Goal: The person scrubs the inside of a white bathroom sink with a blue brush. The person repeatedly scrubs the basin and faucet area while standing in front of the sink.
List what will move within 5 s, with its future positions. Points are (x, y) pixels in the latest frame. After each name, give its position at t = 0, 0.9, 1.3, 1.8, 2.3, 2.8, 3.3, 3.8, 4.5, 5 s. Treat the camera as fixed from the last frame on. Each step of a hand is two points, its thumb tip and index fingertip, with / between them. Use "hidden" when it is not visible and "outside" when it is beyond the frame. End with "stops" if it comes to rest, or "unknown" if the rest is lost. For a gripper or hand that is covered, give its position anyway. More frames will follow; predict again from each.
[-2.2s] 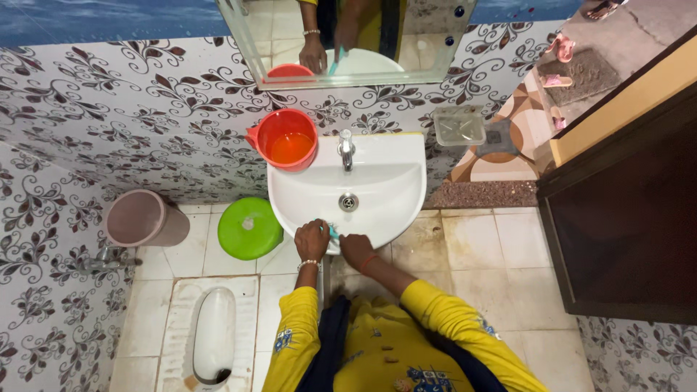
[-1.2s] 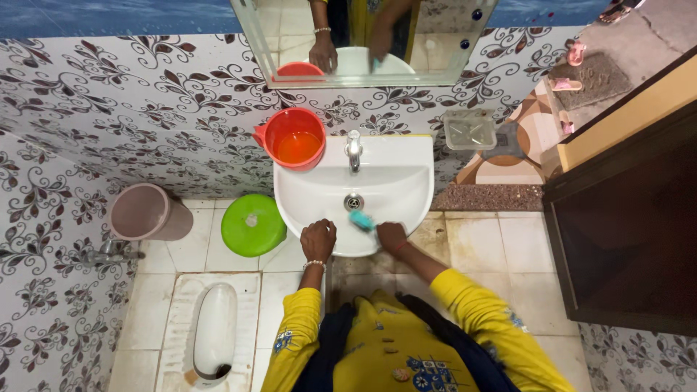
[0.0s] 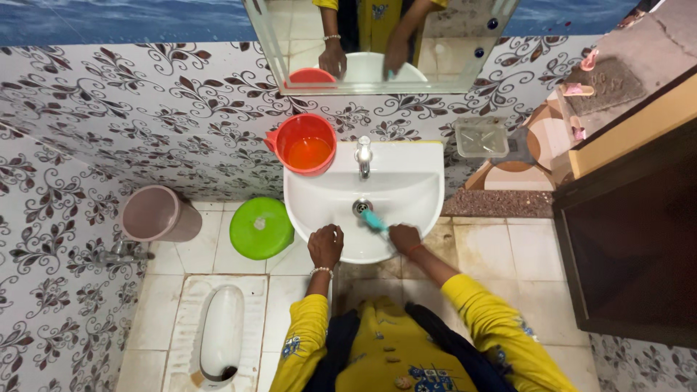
turquoise scrub brush: (377, 223) (364, 238) (395, 221) (348, 244) (414, 206) (360, 239) (383, 226) (408, 210) (373, 233) (344, 237)
right hand: (389, 232)/(391, 232) (378, 246)/(380, 246) (407, 227)/(408, 229) (358, 252)/(358, 252) (431, 218)/(435, 221) (376, 250)/(378, 249) (396, 236)/(399, 237) (421, 223)/(427, 224) (384, 239)/(385, 239) (357, 250)/(358, 246)

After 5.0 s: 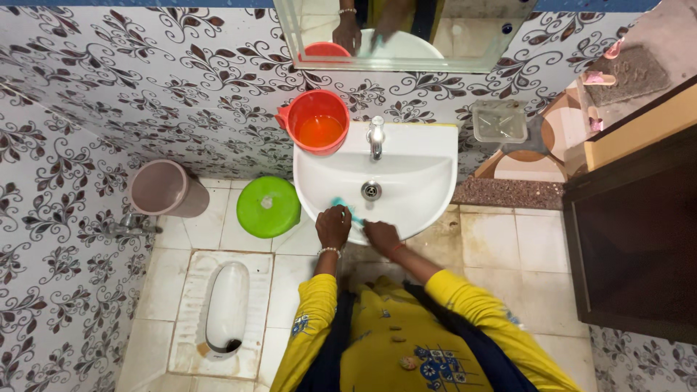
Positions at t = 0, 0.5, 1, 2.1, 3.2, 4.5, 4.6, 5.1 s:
turquoise scrub brush: (351, 216) (422, 180) (361, 214) (427, 184) (355, 225) (425, 180) (423, 184) (368, 217)
right hand: (363, 229)/(364, 224) (437, 192)/(441, 193) (376, 231)/(372, 220) (443, 198)/(444, 201) (364, 237)/(367, 235) (438, 192)/(443, 194) (437, 196)/(441, 198) (382, 232)/(383, 229)

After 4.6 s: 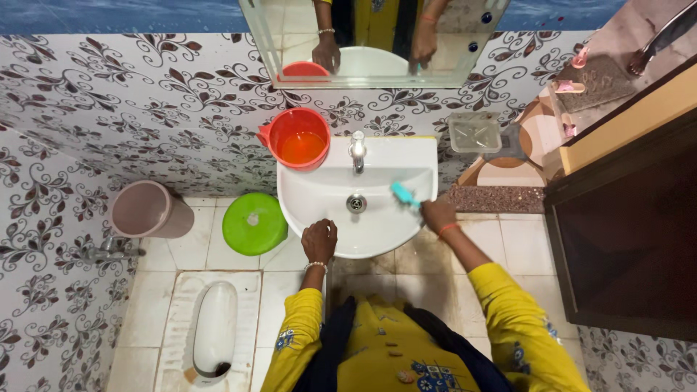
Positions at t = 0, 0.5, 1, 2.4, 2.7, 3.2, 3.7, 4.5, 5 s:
turquoise scrub brush: (407, 197) (355, 231) (371, 223) (424, 187) (345, 233) (414, 193) (347, 230) (348, 236) (394, 218)
right hand: (422, 208)/(425, 211) (370, 246)/(371, 243) (382, 235)/(383, 231) (443, 204)/(446, 207) (356, 245)/(360, 243) (429, 208)/(433, 210) (359, 239)/(363, 240) (361, 248)/(364, 246) (409, 227)/(412, 229)

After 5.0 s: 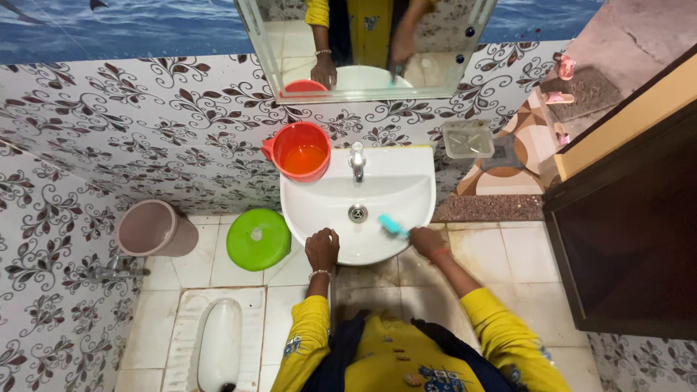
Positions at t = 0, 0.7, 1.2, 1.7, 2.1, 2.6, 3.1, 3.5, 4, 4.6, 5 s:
turquoise scrub brush: (394, 228) (412, 206) (347, 245) (417, 199) (345, 244) (411, 200) (351, 243) (413, 204) (357, 241) (353, 247) (391, 225)
right hand: (409, 236)/(412, 238) (429, 215)/(432, 217) (357, 258)/(359, 255) (433, 214)/(436, 218) (353, 255)/(354, 253) (428, 210)/(431, 212) (364, 255)/(364, 253) (427, 217)/(429, 218) (369, 253)/(372, 250) (360, 260)/(366, 259) (405, 229)/(409, 231)

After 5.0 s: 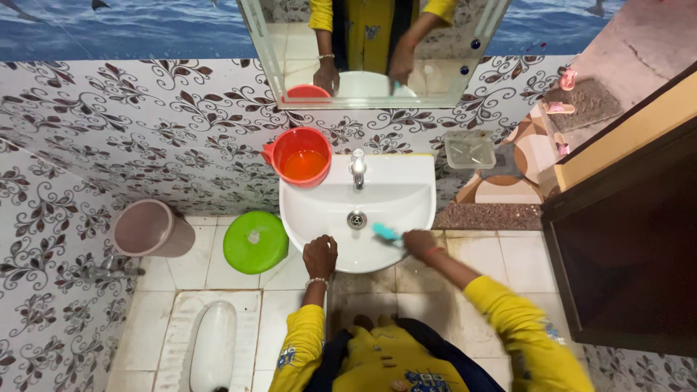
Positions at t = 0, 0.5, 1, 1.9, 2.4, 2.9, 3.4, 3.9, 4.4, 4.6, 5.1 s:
turquoise scrub brush: (390, 235) (343, 253) (402, 222) (372, 240) (391, 229) (343, 261) (410, 214) (367, 245) (370, 242) (343, 255) (378, 230)
right hand: (404, 239)/(407, 241) (355, 260)/(356, 257) (418, 232)/(421, 234) (387, 247)/(390, 248) (407, 241)/(409, 241) (352, 270)/(353, 268) (424, 228)/(427, 232) (378, 256)/(382, 254) (382, 249)/(384, 248) (351, 268)/(352, 263) (390, 239)/(393, 240)

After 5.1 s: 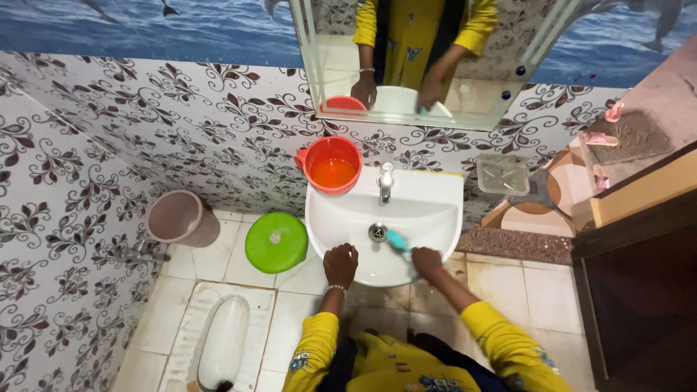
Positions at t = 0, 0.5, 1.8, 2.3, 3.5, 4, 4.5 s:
turquoise scrub brush: (400, 243) (417, 235) (362, 267) (428, 233) (403, 252) (411, 255) (401, 265)
left hand: (353, 246)/(349, 253) (352, 247)/(349, 254) (354, 249)/(350, 255) (355, 249)/(350, 256) (394, 267)/(394, 266) (400, 267)/(397, 261) (386, 279)/(382, 272)
right hand: (411, 254)/(413, 255) (432, 248)/(433, 248) (367, 279)/(367, 272) (443, 247)/(446, 250) (420, 269)/(428, 247) (429, 266)/(444, 246) (431, 265)/(446, 244)

